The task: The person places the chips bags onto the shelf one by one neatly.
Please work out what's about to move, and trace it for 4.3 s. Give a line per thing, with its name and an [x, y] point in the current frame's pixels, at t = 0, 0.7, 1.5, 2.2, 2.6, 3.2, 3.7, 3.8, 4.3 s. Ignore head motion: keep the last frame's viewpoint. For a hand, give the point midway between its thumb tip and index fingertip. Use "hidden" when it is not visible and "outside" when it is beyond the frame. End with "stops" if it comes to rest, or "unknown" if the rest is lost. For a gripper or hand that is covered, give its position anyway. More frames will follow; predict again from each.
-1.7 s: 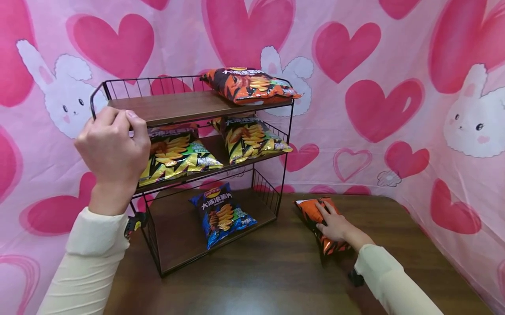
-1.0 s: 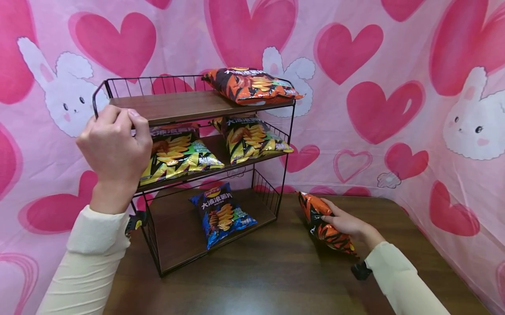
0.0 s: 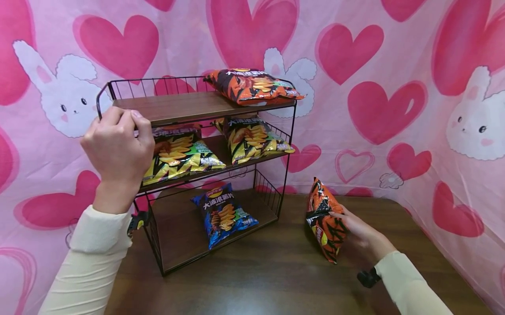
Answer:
orange chips bag: [326, 220] [332, 224] [328, 226] stops
right hand: [332, 210] [339, 224] [349, 202] [320, 213] [326, 219] [322, 220] stops

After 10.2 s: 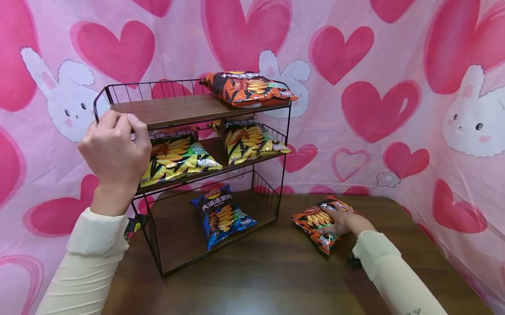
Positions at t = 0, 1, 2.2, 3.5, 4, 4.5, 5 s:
orange chips bag: hidden [329, 224] [324, 222] [322, 219] [321, 219] [319, 216] [326, 201]

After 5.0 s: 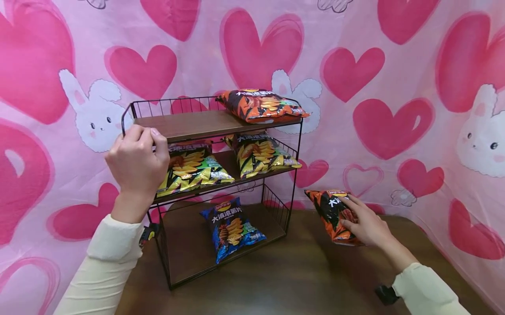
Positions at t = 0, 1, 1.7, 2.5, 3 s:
orange chips bag: [337, 216] [342, 194] [341, 174] [338, 150] [300, 105]
right hand: [341, 211] [347, 188] [348, 166] [345, 140] [312, 97]

